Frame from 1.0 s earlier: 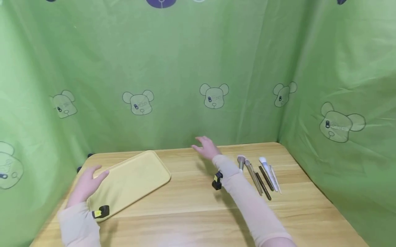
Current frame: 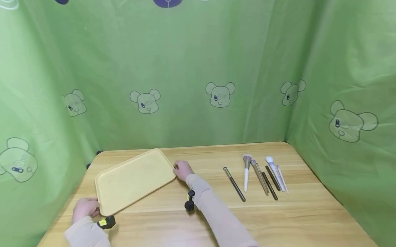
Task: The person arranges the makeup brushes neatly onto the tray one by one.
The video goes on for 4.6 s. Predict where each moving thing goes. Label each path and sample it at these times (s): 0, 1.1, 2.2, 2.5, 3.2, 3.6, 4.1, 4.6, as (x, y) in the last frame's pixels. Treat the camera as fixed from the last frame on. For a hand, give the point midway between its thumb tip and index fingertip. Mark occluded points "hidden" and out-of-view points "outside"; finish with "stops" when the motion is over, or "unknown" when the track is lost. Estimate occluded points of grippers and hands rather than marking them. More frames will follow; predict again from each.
yellow plastic tray: (136, 180) (147, 178) (175, 177) (180, 177) (185, 179) stops
slim black makeup brush: (235, 185) (235, 185) (235, 185) (235, 185) (235, 185) (235, 185) (229, 176) (232, 179)
right hand: (184, 169) (197, 172) (224, 184) (228, 186) (233, 189) (235, 189) (237, 181) (245, 178)

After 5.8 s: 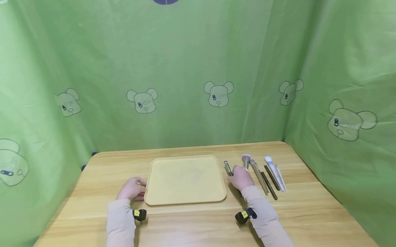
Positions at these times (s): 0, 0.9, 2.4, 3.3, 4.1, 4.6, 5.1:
slim black makeup brush: (233, 178) (217, 174) (216, 177) stops
right hand: (241, 176) (225, 171) (224, 175) (225, 173) (225, 173) (226, 172) (230, 167)

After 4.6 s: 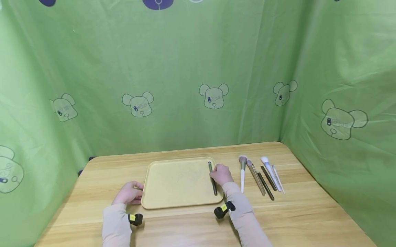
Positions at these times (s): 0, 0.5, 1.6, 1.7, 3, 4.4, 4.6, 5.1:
large white-handled powder brush: (243, 174) (243, 174) (241, 174) (241, 174) (237, 168) (210, 169) (208, 171) (206, 173)
right hand: (222, 174) (227, 169) (251, 170) (251, 171) (246, 168) (220, 170) (218, 171) (215, 173)

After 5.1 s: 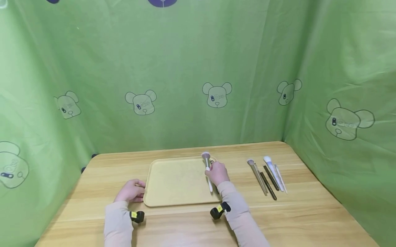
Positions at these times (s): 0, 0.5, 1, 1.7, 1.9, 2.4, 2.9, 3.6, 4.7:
right hand: (218, 172) (216, 173) (215, 174) (214, 174) (214, 175) (215, 171) (219, 167) (243, 159) (264, 169)

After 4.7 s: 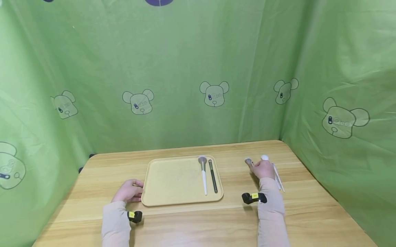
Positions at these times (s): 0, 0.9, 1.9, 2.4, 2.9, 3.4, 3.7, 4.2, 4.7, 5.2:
bronze-handled fluffy makeup brush: (254, 172) (253, 173) (251, 170) (246, 165) (235, 163) (227, 163) (218, 164) (210, 166) (201, 169) (197, 171)
right hand: (261, 168) (263, 170) (258, 168) (252, 163) (241, 159) (235, 159) (227, 160) (218, 162) (210, 165) (206, 167)

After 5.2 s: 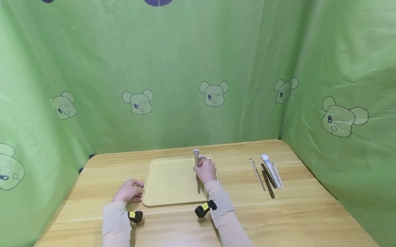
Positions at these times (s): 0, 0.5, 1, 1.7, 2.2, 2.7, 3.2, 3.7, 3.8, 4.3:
right hand: (206, 167) (203, 169) (204, 170) (204, 172) (203, 172) (204, 172) (203, 171) (205, 167) (205, 166) (215, 161)

